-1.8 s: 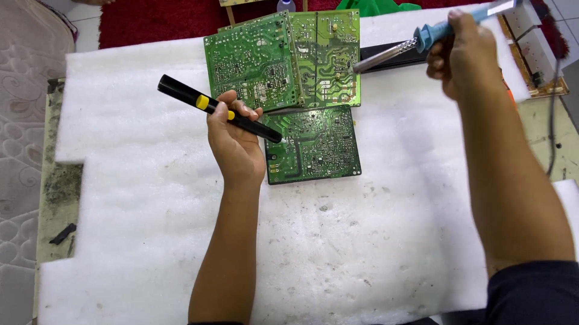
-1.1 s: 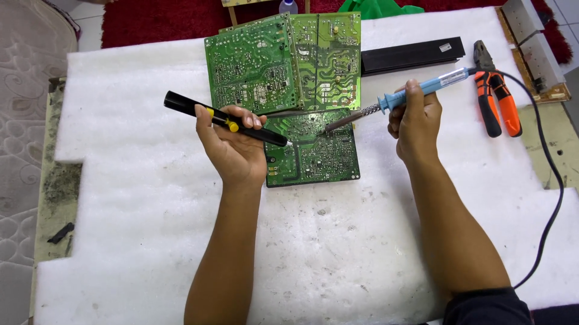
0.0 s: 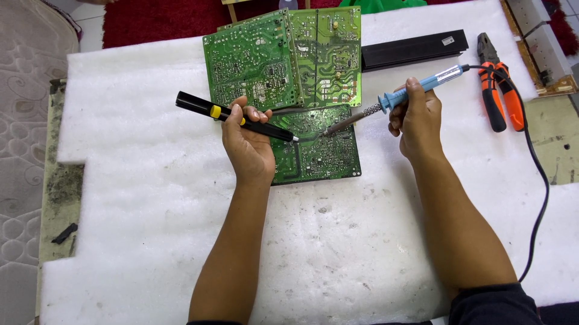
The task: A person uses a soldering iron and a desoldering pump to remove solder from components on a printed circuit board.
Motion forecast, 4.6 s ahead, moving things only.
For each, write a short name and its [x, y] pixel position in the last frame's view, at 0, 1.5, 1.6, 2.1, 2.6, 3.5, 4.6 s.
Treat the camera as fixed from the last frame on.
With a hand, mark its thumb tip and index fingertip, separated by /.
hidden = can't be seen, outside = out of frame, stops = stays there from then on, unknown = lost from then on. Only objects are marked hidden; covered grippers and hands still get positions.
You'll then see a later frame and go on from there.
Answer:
blue soldering iron: [391, 101] [388, 100] [386, 98] [381, 103] [377, 100] [380, 103] [377, 105]
black and yellow desoldering pump: [237, 118] [228, 116] [225, 116] [224, 116] [219, 115] [231, 115] [232, 115]
left hand: [237, 108]/[241, 101] [231, 107]/[230, 99] [227, 107]/[226, 99] [228, 108]/[225, 100] [222, 106]/[219, 98] [233, 106]/[232, 98] [235, 106]/[233, 99]
right hand: [411, 80]/[398, 95] [408, 79]/[393, 95] [408, 80]/[393, 94] [401, 82]/[386, 96] [397, 81]/[383, 95] [393, 88]/[386, 96] [389, 90]/[383, 99]

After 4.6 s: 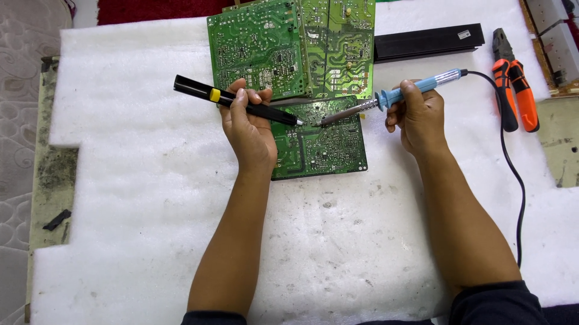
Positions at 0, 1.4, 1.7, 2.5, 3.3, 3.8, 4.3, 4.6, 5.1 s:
blue soldering iron: [388, 98] [389, 101] [386, 101] [374, 110] [391, 101] [393, 96] [395, 95] [389, 104] [395, 98]
black and yellow desoldering pump: [237, 102] [223, 99] [228, 99] [227, 101] [255, 120] [259, 122] [247, 109] [233, 96] [247, 93]
left hand: [241, 93]/[239, 85] [229, 90]/[227, 79] [235, 91]/[232, 79] [238, 90]/[235, 82] [268, 125]/[263, 124] [273, 124]/[268, 124] [260, 109]/[254, 112] [247, 89]/[246, 75] [263, 91]/[261, 78]
right hand: [402, 84]/[395, 92] [404, 83]/[394, 94] [401, 84]/[390, 95] [386, 91]/[377, 103] [407, 81]/[396, 93] [408, 79]/[399, 90] [411, 77]/[400, 89] [405, 83]/[396, 96] [411, 80]/[401, 92]

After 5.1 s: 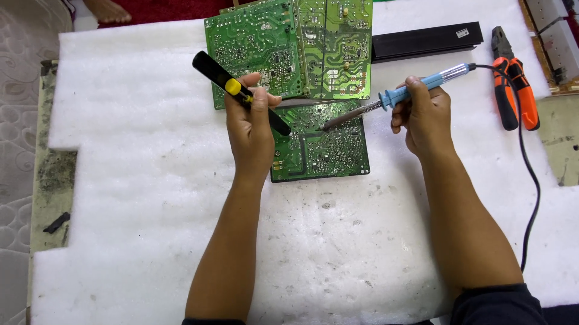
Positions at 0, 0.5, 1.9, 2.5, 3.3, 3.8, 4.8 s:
blue soldering iron: [393, 97] [392, 95] [385, 95] [377, 103] [374, 102] [394, 99] [397, 100]
black and yellow desoldering pump: [242, 95] [229, 100] [231, 93] [215, 95] [213, 97] [230, 99] [248, 98]
left hand: [258, 93]/[257, 80] [244, 94]/[238, 79] [248, 90]/[241, 75] [228, 89]/[223, 74] [223, 90]/[217, 77] [236, 93]/[234, 77] [261, 95]/[258, 79]
right hand: [409, 80]/[398, 92] [408, 79]/[398, 91] [408, 74]/[394, 88] [397, 81]/[384, 97] [391, 81]/[378, 97] [414, 74]/[399, 93] [415, 74]/[404, 91]

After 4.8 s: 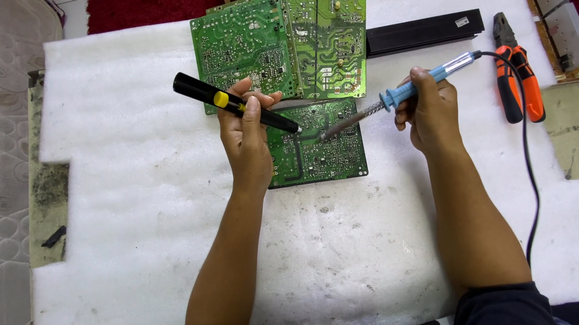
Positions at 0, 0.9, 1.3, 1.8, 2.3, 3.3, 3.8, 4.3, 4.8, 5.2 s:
blue soldering iron: [395, 97] [388, 95] [429, 76] [415, 82] [390, 96] [382, 106] [408, 85] [415, 88] [375, 102] [373, 112]
black and yellow desoldering pump: [237, 106] [264, 108] [285, 153] [286, 158] [228, 102] [227, 101] [225, 102] [224, 102] [205, 101] [213, 102]
left hand: [251, 102]/[247, 85] [275, 113]/[269, 104] [301, 156]/[311, 123] [319, 164]/[304, 148] [236, 98]/[237, 81] [245, 100]/[237, 80] [239, 99]/[234, 82] [238, 98]/[231, 80] [216, 96]/[208, 82] [223, 96]/[217, 83]
right hand: [414, 69]/[402, 88] [404, 72]/[395, 83] [460, 54]/[442, 72] [444, 59]/[425, 74] [408, 72]/[394, 87] [396, 80]/[385, 96] [433, 61]/[417, 80] [438, 61]/[424, 82] [392, 78]/[379, 94] [384, 86]/[374, 102]

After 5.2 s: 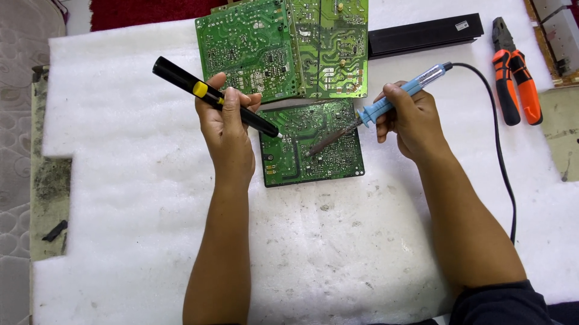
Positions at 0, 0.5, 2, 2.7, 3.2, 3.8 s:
blue soldering iron: [374, 112] [363, 101] [396, 98] [410, 94] [427, 89] [409, 85]
black and yellow desoldering pump: [217, 98] [201, 101] [210, 99] [240, 102] [240, 102] [227, 100]
left hand: [228, 93]/[222, 80] [213, 92]/[205, 80] [220, 92]/[215, 78] [252, 97]/[244, 78] [248, 95]/[242, 78] [240, 96]/[229, 78]
right hand: [385, 86]/[375, 102] [382, 83]/[367, 93] [419, 72]/[403, 91] [432, 65]/[421, 88] [450, 61]/[440, 83] [436, 61]/[420, 81]

